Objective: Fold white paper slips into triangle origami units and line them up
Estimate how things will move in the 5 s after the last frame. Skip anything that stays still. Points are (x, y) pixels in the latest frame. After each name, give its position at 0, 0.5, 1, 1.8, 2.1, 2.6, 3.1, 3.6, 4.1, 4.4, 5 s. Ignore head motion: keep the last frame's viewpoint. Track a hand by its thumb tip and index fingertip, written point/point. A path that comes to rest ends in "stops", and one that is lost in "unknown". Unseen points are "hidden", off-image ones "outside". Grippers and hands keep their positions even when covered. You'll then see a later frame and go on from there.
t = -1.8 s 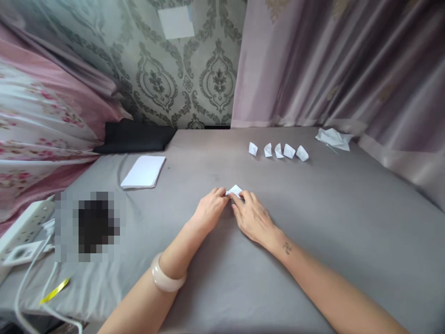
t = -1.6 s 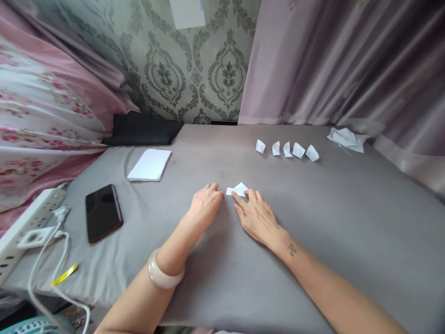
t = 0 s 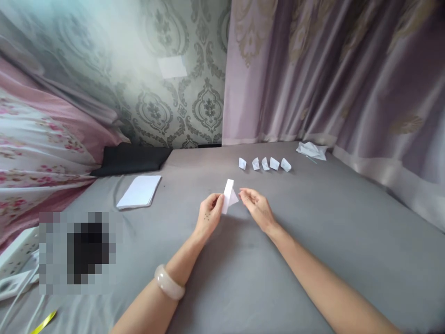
white folded paper slip: (229, 197) (232, 205) (231, 199) (231, 199) (231, 200) (232, 199) (232, 201) (232, 211) (235, 213) (235, 215) (234, 217)
left hand: (224, 195)/(227, 201) (227, 198)/(230, 198) (228, 199)/(232, 198) (230, 200)/(233, 197) (230, 201)/(234, 196) (233, 202)/(235, 197) (234, 203)/(235, 198) (233, 202)/(236, 198) (230, 200)/(230, 198) stops
right hand: (241, 193)/(239, 191) (234, 204)/(233, 198) (236, 205)/(231, 195) (235, 203)/(229, 198) (235, 202)/(231, 201) (236, 201)/(232, 197) (235, 199)/(231, 201) (235, 200)/(233, 204) (232, 201)/(230, 202) stops

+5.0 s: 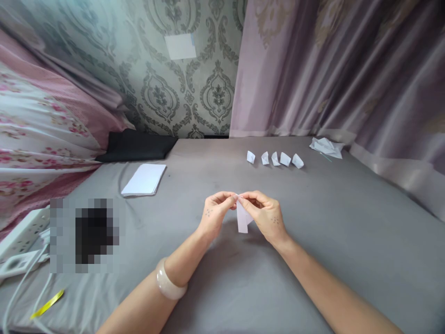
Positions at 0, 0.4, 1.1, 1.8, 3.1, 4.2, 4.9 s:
white folded paper slip: (243, 214) (239, 214) (233, 217) (241, 218) (250, 210) (239, 193) (242, 195)
left hand: (238, 197)/(238, 200) (235, 197)/(237, 201) (233, 197)/(230, 202) (240, 197)/(238, 201) (244, 206)/(250, 204) (236, 193)/(239, 190) (238, 196)/(241, 193)
right hand: (241, 199)/(239, 199) (243, 202)/(234, 199) (239, 213)/(226, 209) (238, 201)/(236, 204) (243, 201)/(246, 203) (246, 201)/(241, 199) (250, 201)/(244, 193)

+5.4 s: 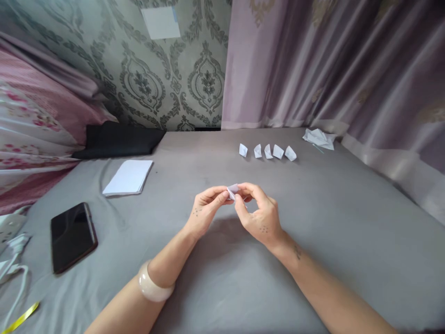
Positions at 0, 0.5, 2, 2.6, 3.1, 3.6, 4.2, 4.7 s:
white folded paper slip: (233, 192) (232, 194) (230, 210) (230, 209) (227, 209) (230, 207) (229, 209) (227, 210)
right hand: (239, 198)/(237, 188) (236, 194)/(231, 193) (239, 204)/(225, 201) (239, 205)/(230, 210) (238, 209)/(226, 209) (230, 198)/(231, 198) (233, 195)/(233, 191) (236, 195)/(228, 192)

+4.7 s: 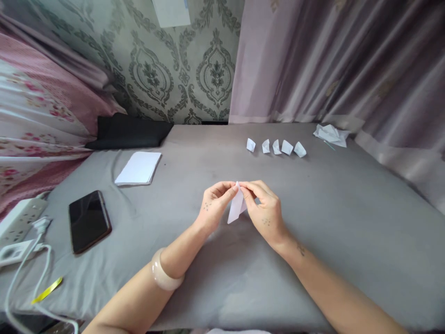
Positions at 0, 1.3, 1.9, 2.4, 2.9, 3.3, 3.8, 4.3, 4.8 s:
white folded paper slip: (236, 203) (239, 201) (240, 203) (241, 214) (241, 212) (255, 205) (264, 182) stops
left hand: (239, 186)/(240, 188) (239, 187)/(232, 185) (237, 189)/(237, 193) (240, 190)/(229, 201) unknown
right hand: (245, 189)/(237, 186) (240, 189)/(238, 184) (238, 190)/(236, 193) (235, 195)/(238, 202) (237, 199)/(236, 203) (252, 193)/(251, 197) (270, 173)/(264, 180) stops

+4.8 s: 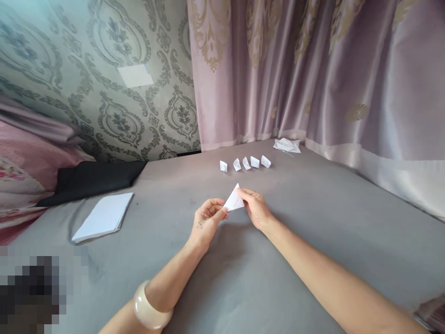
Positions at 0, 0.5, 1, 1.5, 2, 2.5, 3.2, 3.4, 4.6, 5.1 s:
white folded paper slip: (234, 199) (232, 205) (229, 207) (229, 207) (217, 202) (218, 206) (217, 210) (218, 211) (229, 218) (223, 213)
left hand: (229, 209)/(225, 205) (227, 204)/(232, 209) (226, 205)/(229, 205) (227, 205)/(230, 204) (220, 210)/(217, 208) (215, 210)/(216, 197) (220, 209)/(222, 201) (219, 209)/(222, 199) (229, 210)/(233, 211) (225, 206)/(227, 208)
right hand: (237, 190)/(236, 197) (233, 192)/(232, 200) (232, 191)/(227, 201) (233, 191)/(226, 200) (219, 211)/(224, 199) (227, 210)/(228, 217) (227, 210)/(229, 218) (232, 211)/(227, 209) (229, 202)/(228, 208) (226, 208)/(223, 210)

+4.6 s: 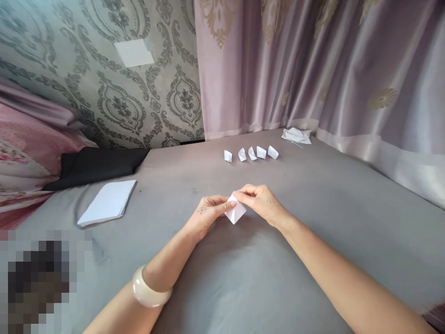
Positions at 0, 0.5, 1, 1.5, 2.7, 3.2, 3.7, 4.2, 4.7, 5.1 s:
white folded paper slip: (234, 210) (228, 204) (229, 211) (233, 200) (234, 201) (232, 202) (229, 205) stops
left hand: (235, 202)/(238, 203) (230, 197)/(232, 199) (230, 198)/(232, 201) (230, 195)/(232, 201) (230, 195)/(228, 206) (229, 198)/(226, 207) (221, 202)/(217, 211) (218, 207)/(227, 208) (221, 212)/(227, 209) (220, 208)/(223, 211)
right hand: (235, 193)/(233, 199) (231, 199)/(228, 201) (231, 199)/(231, 206) (235, 191)/(233, 197) (231, 203)/(230, 203) (232, 199)/(231, 204) (236, 201)/(233, 206) (237, 205)/(224, 205) (239, 212)/(226, 211) (233, 208)/(228, 211)

